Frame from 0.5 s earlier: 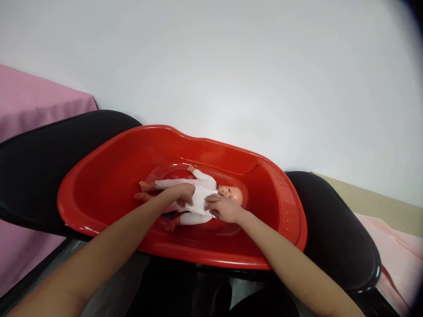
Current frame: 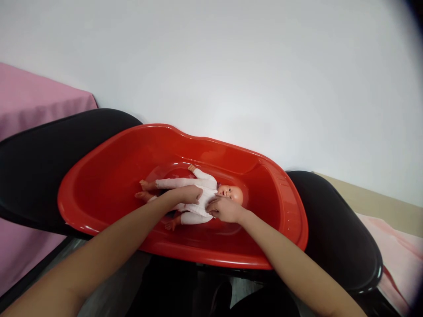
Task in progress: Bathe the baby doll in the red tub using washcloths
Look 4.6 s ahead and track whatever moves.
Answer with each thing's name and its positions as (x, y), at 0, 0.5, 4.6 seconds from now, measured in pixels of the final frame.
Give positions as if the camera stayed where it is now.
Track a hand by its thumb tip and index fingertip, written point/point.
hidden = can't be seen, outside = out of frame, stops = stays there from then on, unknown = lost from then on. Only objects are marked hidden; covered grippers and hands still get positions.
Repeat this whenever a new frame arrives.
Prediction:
white washcloth: (201, 202) (200, 203) (221, 191)

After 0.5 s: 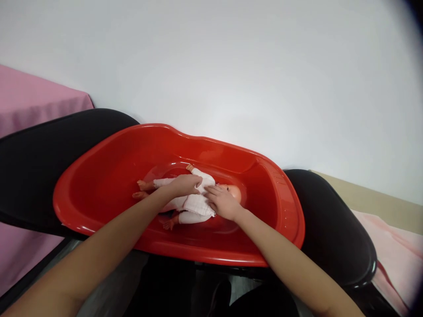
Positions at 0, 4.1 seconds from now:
white washcloth: (198, 203) (219, 190)
right hand: (208, 203)/(203, 197) (215, 204)/(212, 203)

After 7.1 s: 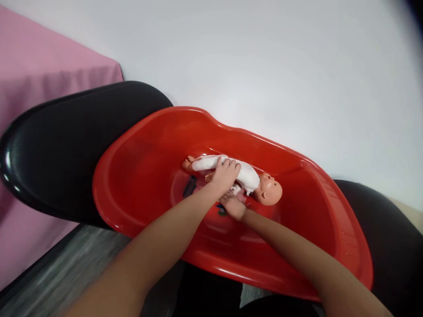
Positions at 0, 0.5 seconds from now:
right hand: (219, 200)/(214, 197) (223, 186)/(220, 184)

